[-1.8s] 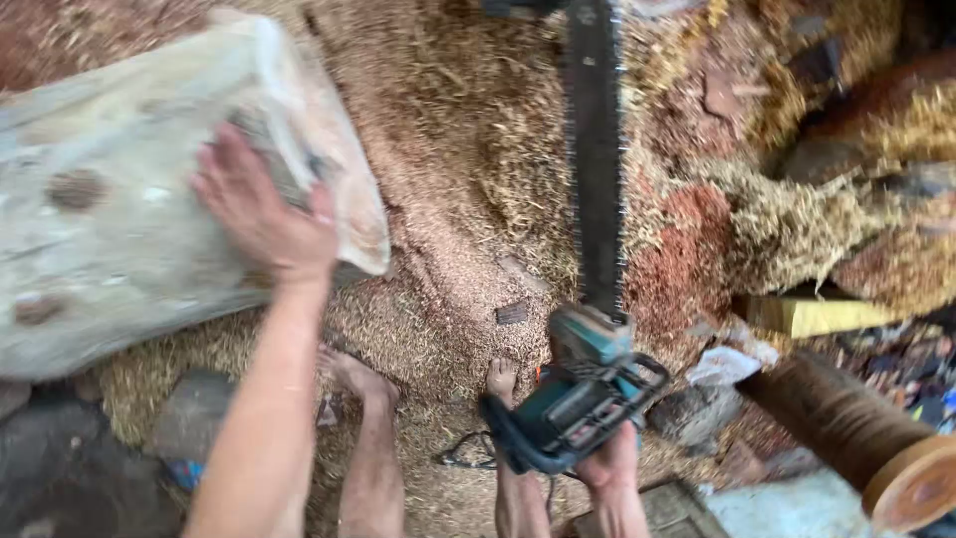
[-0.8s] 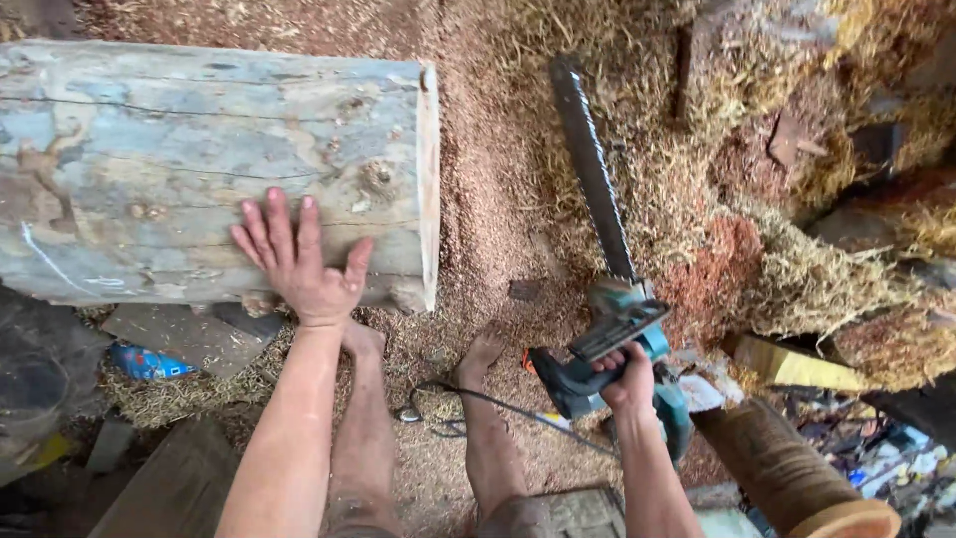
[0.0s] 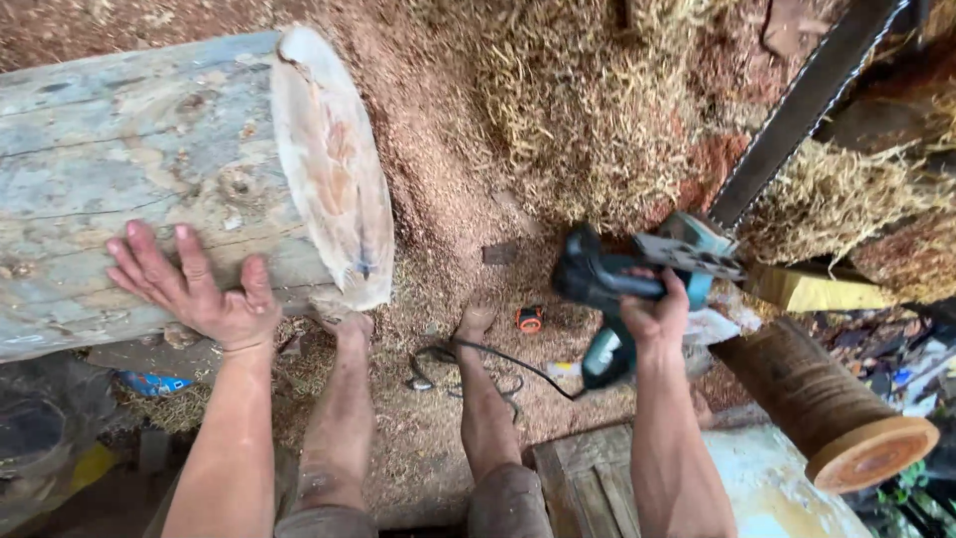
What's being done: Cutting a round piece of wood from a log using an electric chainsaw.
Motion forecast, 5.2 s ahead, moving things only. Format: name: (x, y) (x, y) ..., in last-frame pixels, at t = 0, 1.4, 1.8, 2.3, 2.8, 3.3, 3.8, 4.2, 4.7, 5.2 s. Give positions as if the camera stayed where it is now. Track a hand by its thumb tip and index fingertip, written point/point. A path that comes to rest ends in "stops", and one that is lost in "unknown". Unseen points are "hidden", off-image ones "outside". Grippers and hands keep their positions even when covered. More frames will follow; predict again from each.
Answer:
large pale grey log: (179, 191) (141, 185) (147, 205) (263, 253) (258, 268) (262, 303) (272, 289) (275, 275) (142, 232) (33, 98)
teal electric chainsaw: (665, 276) (604, 289) stops
left hand: (257, 262)/(182, 226) outside outside (154, 426)/(193, 383) (223, 404)/(257, 388) (294, 427)/(320, 393) (253, 444)/(276, 413) outside outside outside
right hand: (672, 270)/(659, 268) (347, 139)/(373, 157) (381, 95)/(394, 152) outside (104, 99)/(164, 66) (30, 247)/(66, 192) (431, 362)/(438, 353) (410, 386)/(398, 378) (376, 259)/(376, 243) (255, 65)/(327, 36)

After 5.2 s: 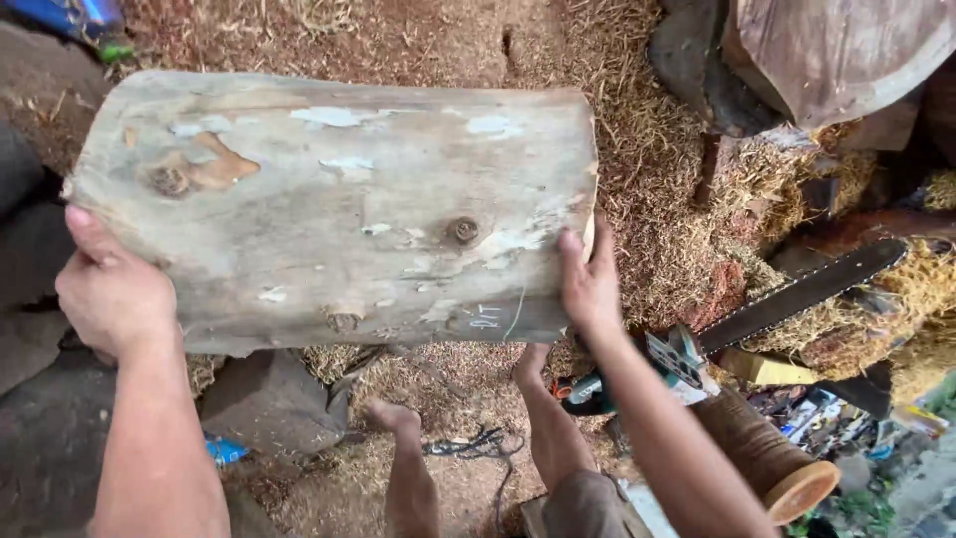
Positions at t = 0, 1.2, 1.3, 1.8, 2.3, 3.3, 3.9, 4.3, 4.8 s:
large pale grey log: (341, 212) (387, 307) (372, 322) (407, 279) (366, 323) (404, 313) stops
orange tape measure: (562, 387) (562, 387) (562, 387) (562, 387) (562, 387) (562, 387) (562, 382) (525, 451) outside
left hand: (72, 196)/(121, 236) (294, 410)/(269, 391) (305, 427)/(272, 404) outside unknown
right hand: (568, 228)/(595, 208) (592, 315)/(611, 292) (601, 291)/(636, 271) (600, 267)/(633, 244) (552, 291)/(593, 259) outside (550, 391)/(567, 369) (521, 454)/(534, 443) outside/(438, 520)

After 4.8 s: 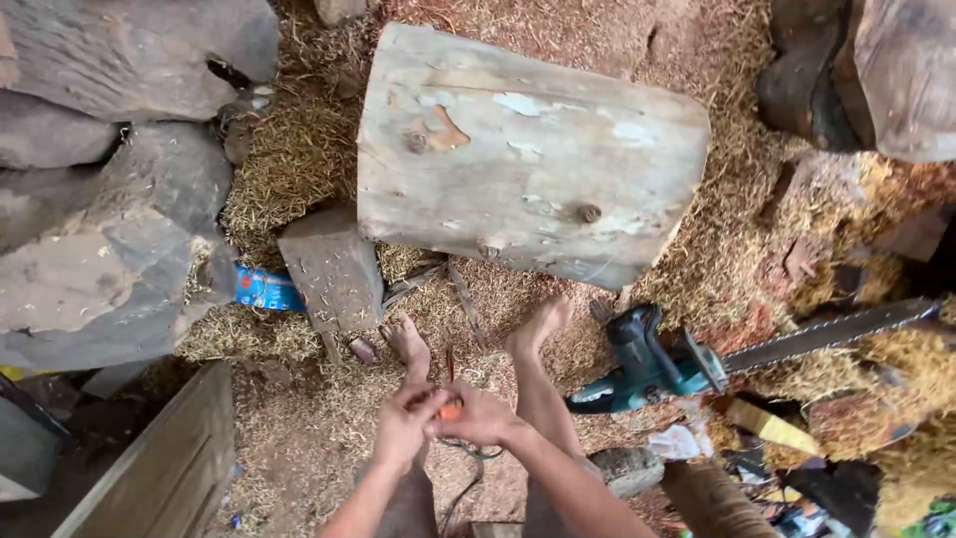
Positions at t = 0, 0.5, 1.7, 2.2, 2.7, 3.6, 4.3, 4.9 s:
orange tape measure: (447, 408) (618, 263) (722, 175) (718, 171) (726, 165) (718, 172) (585, 354) (518, 446)
left hand: (442, 399)/(438, 391) (413, 242)/(405, 243) (343, 125)/(319, 98) (456, 137)/(438, 130) (624, 171)/(604, 182) (602, 316)/(582, 311) (415, 497)/(393, 441) (411, 491)/(388, 455)
right hand: (428, 433)/(445, 396) (607, 278)/(602, 257) (711, 179)/(702, 187) (710, 173)/(704, 184) (706, 169)/(701, 177) (705, 171)/(701, 176) (472, 442)/(500, 411) (488, 449)/(508, 434)

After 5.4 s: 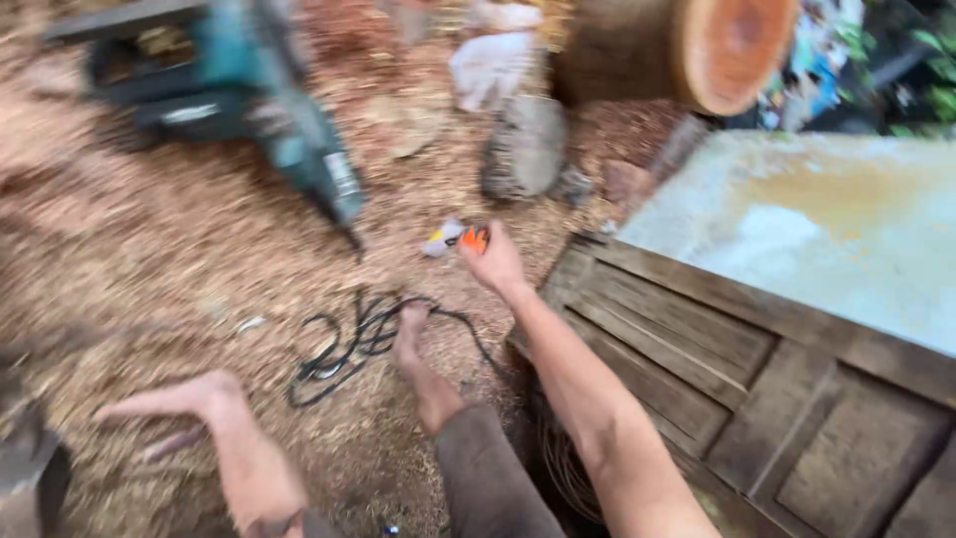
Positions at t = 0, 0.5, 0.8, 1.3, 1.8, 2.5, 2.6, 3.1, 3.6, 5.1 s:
teal electric chainsaw: (239, 82) (239, 82) (239, 82) (245, 61) (180, 315) (31, 297) (37, 295) (21, 293) (21, 299) (74, 308)
orange tape measure: (472, 239) (703, 61) (707, 57) (713, 52) (719, 46) stops
left hand: (257, 445)/(197, 412) (177, 378)/(178, 319) (273, 294)/(210, 285) (286, 86)/(272, 104) (124, 339)/(94, 333) outside outside outside outside (1, 338)/(18, 348)
right hand: (476, 237)/(501, 218) (686, 81)/(738, 41) (575, 221)/(606, 194) (432, 420)/(464, 395) (328, 385)/(343, 331) (182, 353)/(189, 325) (182, 353)/(187, 325) (172, 346)/(167, 313) (172, 349)/(168, 316) (202, 349)/(197, 319)

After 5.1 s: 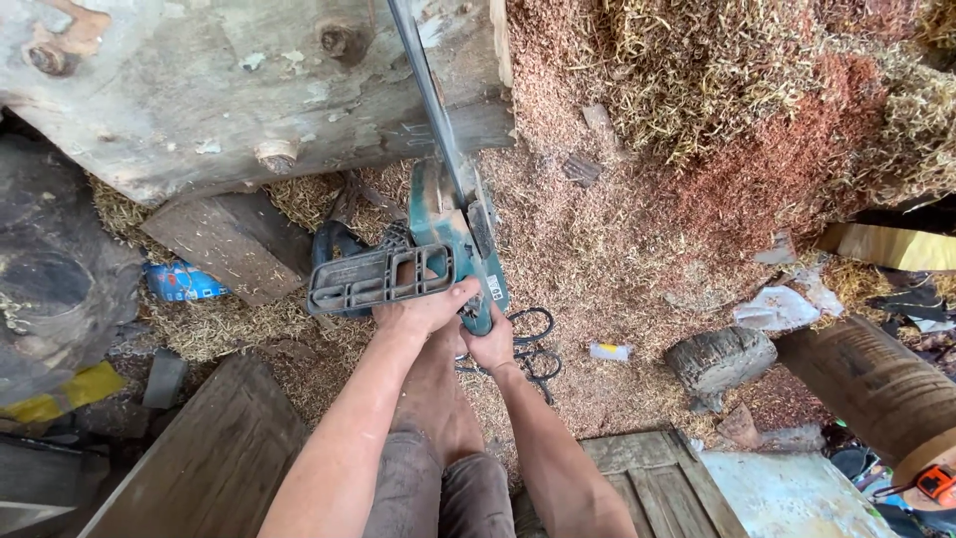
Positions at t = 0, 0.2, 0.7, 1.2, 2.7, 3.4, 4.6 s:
teal electric chainsaw: (445, 247) (445, 245) (436, 241) (426, 236) (422, 251) (412, 254) (408, 248)
left hand: (473, 287)/(438, 272) (472, 288)/(437, 271) (464, 273)/(427, 251) (460, 268)/(412, 251) (453, 276)/(398, 270) (444, 254)/(372, 243) (445, 227)/(380, 239)
right hand: (461, 326)/(472, 301) (461, 330)/(472, 306) (457, 352)/(471, 331) (455, 364)/(466, 340) (452, 380)/(463, 362) (443, 395)/(456, 372) (432, 381)/(460, 368)

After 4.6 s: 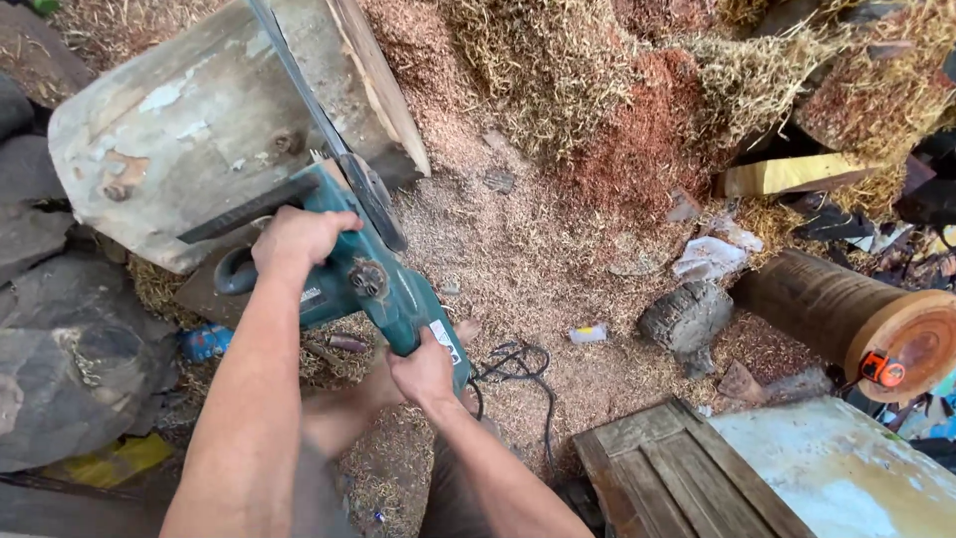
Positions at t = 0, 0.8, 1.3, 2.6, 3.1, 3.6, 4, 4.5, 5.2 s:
teal electric chainsaw: (347, 251) (349, 240) (333, 234) (341, 237) (339, 234) (341, 232) (351, 236) (365, 250) (368, 253)
left hand: (360, 226)/(323, 247) (361, 236)/(318, 241) (342, 227)/(299, 231) (357, 232)/(335, 239) (359, 237)/(330, 232) (364, 238)/(334, 237) (368, 239)/(343, 238) (371, 269)/(340, 245) (339, 274)/(336, 268)
right hand: (391, 350)/(414, 340) (394, 330)/(407, 322) (381, 328)/(394, 317) (385, 317)/(392, 303) (386, 310)/(395, 300) (386, 302)/(394, 290) (393, 315)/(401, 303) (402, 340)/(411, 327) (404, 365)/(413, 348)

